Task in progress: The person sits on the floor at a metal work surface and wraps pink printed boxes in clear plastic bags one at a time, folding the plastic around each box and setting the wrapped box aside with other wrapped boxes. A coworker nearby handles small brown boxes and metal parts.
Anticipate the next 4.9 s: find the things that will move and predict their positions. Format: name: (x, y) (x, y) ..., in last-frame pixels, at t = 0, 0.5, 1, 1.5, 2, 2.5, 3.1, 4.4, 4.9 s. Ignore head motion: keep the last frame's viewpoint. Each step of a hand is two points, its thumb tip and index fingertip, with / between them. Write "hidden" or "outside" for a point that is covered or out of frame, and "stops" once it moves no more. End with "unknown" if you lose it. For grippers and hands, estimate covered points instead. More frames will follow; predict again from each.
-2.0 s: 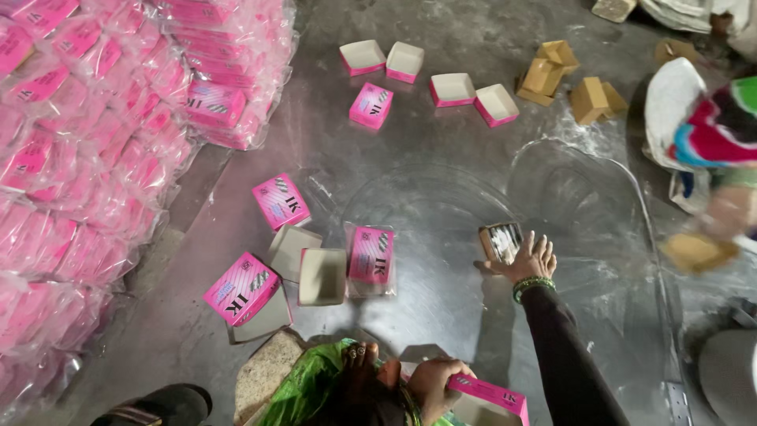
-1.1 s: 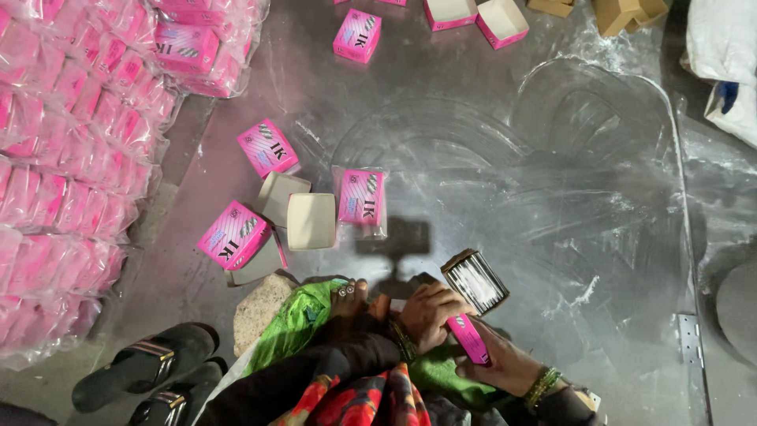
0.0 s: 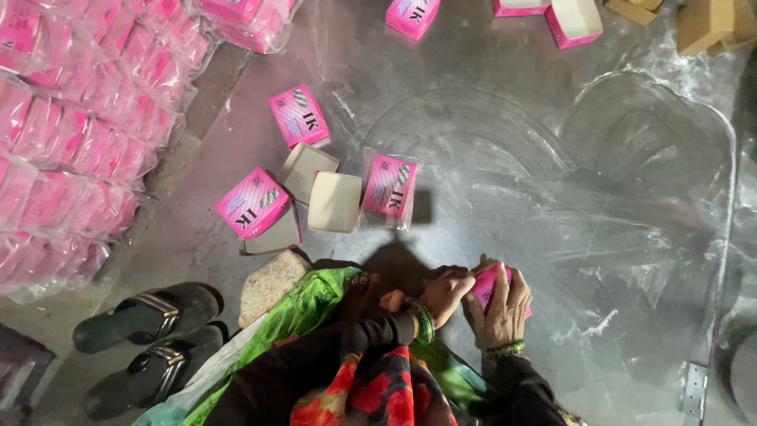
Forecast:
clear plastic bag: hidden hidden hidden outside outside (488, 271) (496, 307) (538, 328) (525, 360)
left hand: (470, 280)/(472, 287) (475, 281)/(471, 261) (449, 293)/(455, 277) (460, 323)/(466, 308) (483, 343)/(491, 325) (491, 306)/(483, 278) (488, 330)/(498, 331) (531, 312)/(536, 284) (552, 336)/(557, 327)
right hand: (467, 295)/(501, 265) (468, 286)/(486, 258) (543, 349)/(546, 333) outside outside (485, 340)/(496, 327) (556, 325)/(544, 285) (549, 316)/(565, 323) (531, 344)/(549, 337)

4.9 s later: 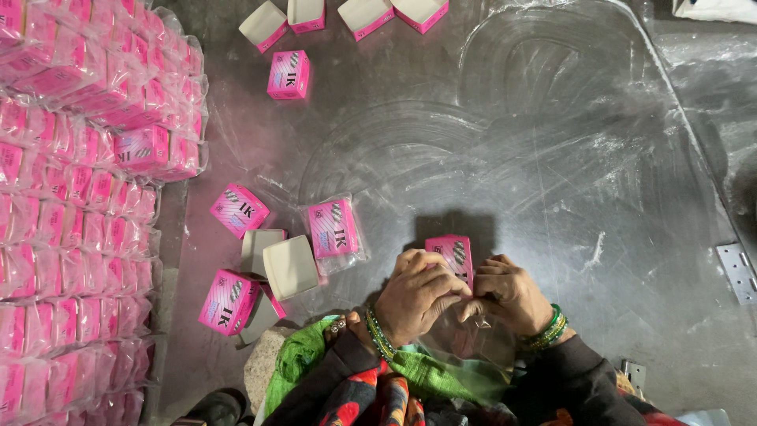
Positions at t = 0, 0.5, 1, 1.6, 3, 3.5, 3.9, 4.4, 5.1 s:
pink printed box lid: (450, 260) (450, 260) (450, 260) (450, 260) (455, 299) (451, 265) (451, 263) (469, 214) (456, 238)
clear plastic bag: (470, 335) (474, 344) (490, 327) (452, 277) (461, 300) (455, 246) (453, 244) (469, 214) (455, 236)
left hand: (463, 302)/(466, 291) (466, 310)/(456, 298) (444, 298)/(451, 305) (421, 241)/(424, 241) (420, 292)/(417, 289) (422, 274)/(423, 273) (420, 279)/(419, 279) (440, 217)/(434, 222) (478, 269)/(462, 223)
right hand: (460, 317)/(478, 301) (463, 308)/(470, 299) (527, 258)/(519, 284) (481, 243)/(469, 243) (470, 309)/(467, 297) (478, 277)/(478, 275) (478, 280)/(477, 275) (500, 231)/(508, 234) (494, 304)/(492, 292)

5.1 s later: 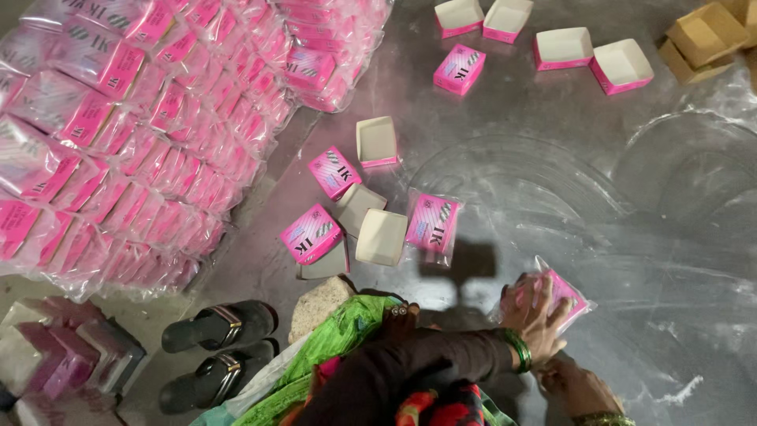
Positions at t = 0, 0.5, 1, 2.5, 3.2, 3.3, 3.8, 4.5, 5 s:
pink printed box lid: (556, 301) (551, 299) (431, 209) (406, 223) stops
clear plastic bag: (556, 298) (555, 300) (433, 210) (407, 229) stops
pink printed box lid: (381, 237) (381, 237) (381, 237) (488, 379) (469, 405) (465, 395) (471, 375) (458, 346) (466, 348)
left hand: (560, 340)/(571, 291) (537, 335)/(554, 288) (444, 239)/(429, 196) (450, 368)/(453, 358) (455, 387)/(449, 373) (450, 379)/(444, 365) (451, 363)/(449, 353) (451, 343)/(466, 340) (451, 362)/(467, 353)
right hand: (547, 379)/(548, 367) (553, 370)/(561, 360) (536, 360)/(539, 349) (534, 421)/(520, 377) outside/(471, 388) outside/(467, 384) (483, 411)/(475, 368) (424, 409)/(467, 361) (435, 409)/(491, 352)

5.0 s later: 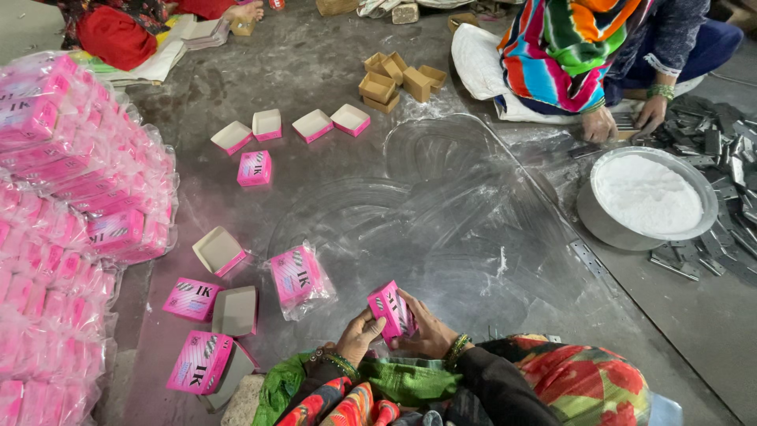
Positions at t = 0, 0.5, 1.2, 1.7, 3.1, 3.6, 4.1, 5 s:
pink printed box lid: (392, 312) (401, 307) (402, 312) (402, 312) (403, 313) (384, 315) (381, 297) (439, 280)
small brown box of metal parts: (626, 124) (626, 124) (626, 124) (626, 124) (626, 124) (626, 124) (351, 197) (413, 277)
left hand: (384, 318)/(391, 308) (387, 318)/(382, 299) (388, 321)/(382, 304) (389, 320)/(383, 302) (390, 321)/(383, 302) (385, 301)/(385, 301) (372, 298)/(372, 293) (424, 297)/(426, 295)
right hand: (393, 348)/(399, 289) (403, 341)/(413, 284) (405, 345)/(413, 289) (405, 344)/(414, 287) (408, 347)/(414, 288) (404, 266)/(397, 230) (377, 199)/(355, 191) (439, 308)/(440, 249)

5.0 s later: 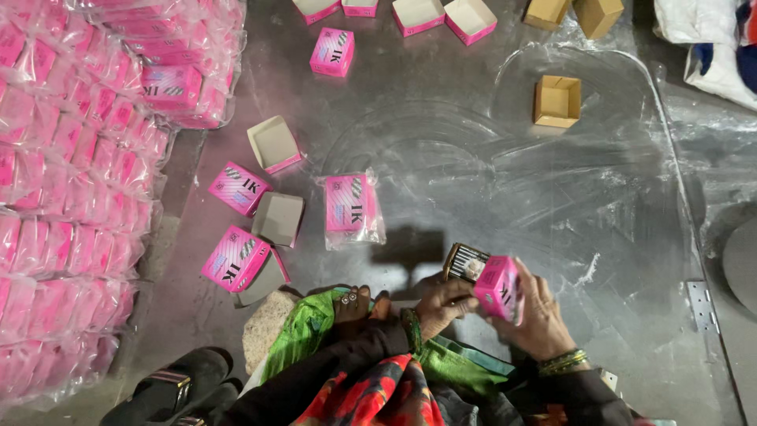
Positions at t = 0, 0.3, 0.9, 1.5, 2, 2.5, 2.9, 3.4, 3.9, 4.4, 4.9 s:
pink printed box lid: (498, 286) (509, 281) (473, 260) (470, 252) (455, 263) stops
clear plastic bag: hidden hidden hidden hidden outside outside outside outside (729, 394) (459, 243) (501, 251)
left hand: (473, 304)/(476, 300) (435, 258)/(439, 255) (448, 252)/(461, 259) (448, 250)/(441, 238) (431, 275)/(433, 259) (434, 291)/(435, 280) (429, 290)/(429, 279) (424, 291)/(424, 278) (458, 305)/(459, 292) (476, 276)/(468, 260) (489, 279)/(483, 269)
right hand: (485, 323)/(516, 255) (504, 318)/(519, 248) (461, 278)/(474, 240) (453, 266)/(462, 233) (507, 295)/(518, 278) outside outside outside outside (488, 275)/(490, 271) (520, 262)/(510, 264)

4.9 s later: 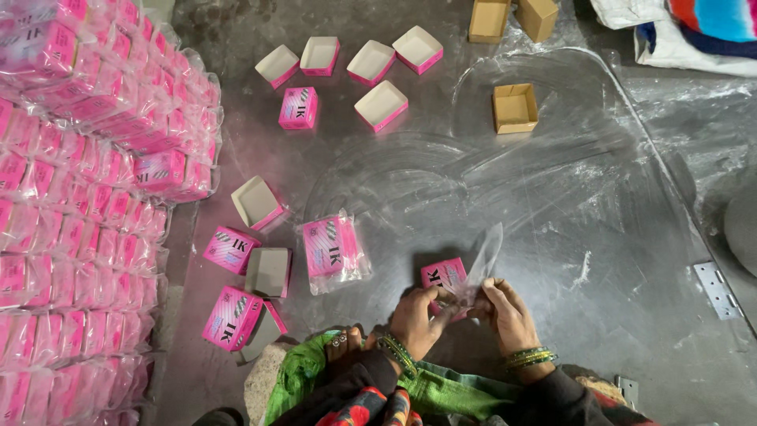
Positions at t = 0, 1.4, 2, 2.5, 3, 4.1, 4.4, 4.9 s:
clear plastic bag: (475, 275) (479, 323) (466, 329) (468, 346) (469, 355) (483, 347) (496, 346) (462, 324)
left hand: (455, 309)/(449, 300) (454, 302)/(454, 284) (451, 289)/(444, 270) (466, 309)/(471, 296) (467, 313)/(459, 305) (454, 309)/(454, 320) (415, 277)/(418, 296) (411, 272)/(413, 273)
right hand: (491, 284)/(483, 288) (479, 291)/(482, 287) (470, 299)/(489, 294) (465, 318)/(478, 305) (465, 326)/(472, 312) (491, 288)/(473, 305) (512, 270)/(480, 280) (474, 289)/(460, 280)

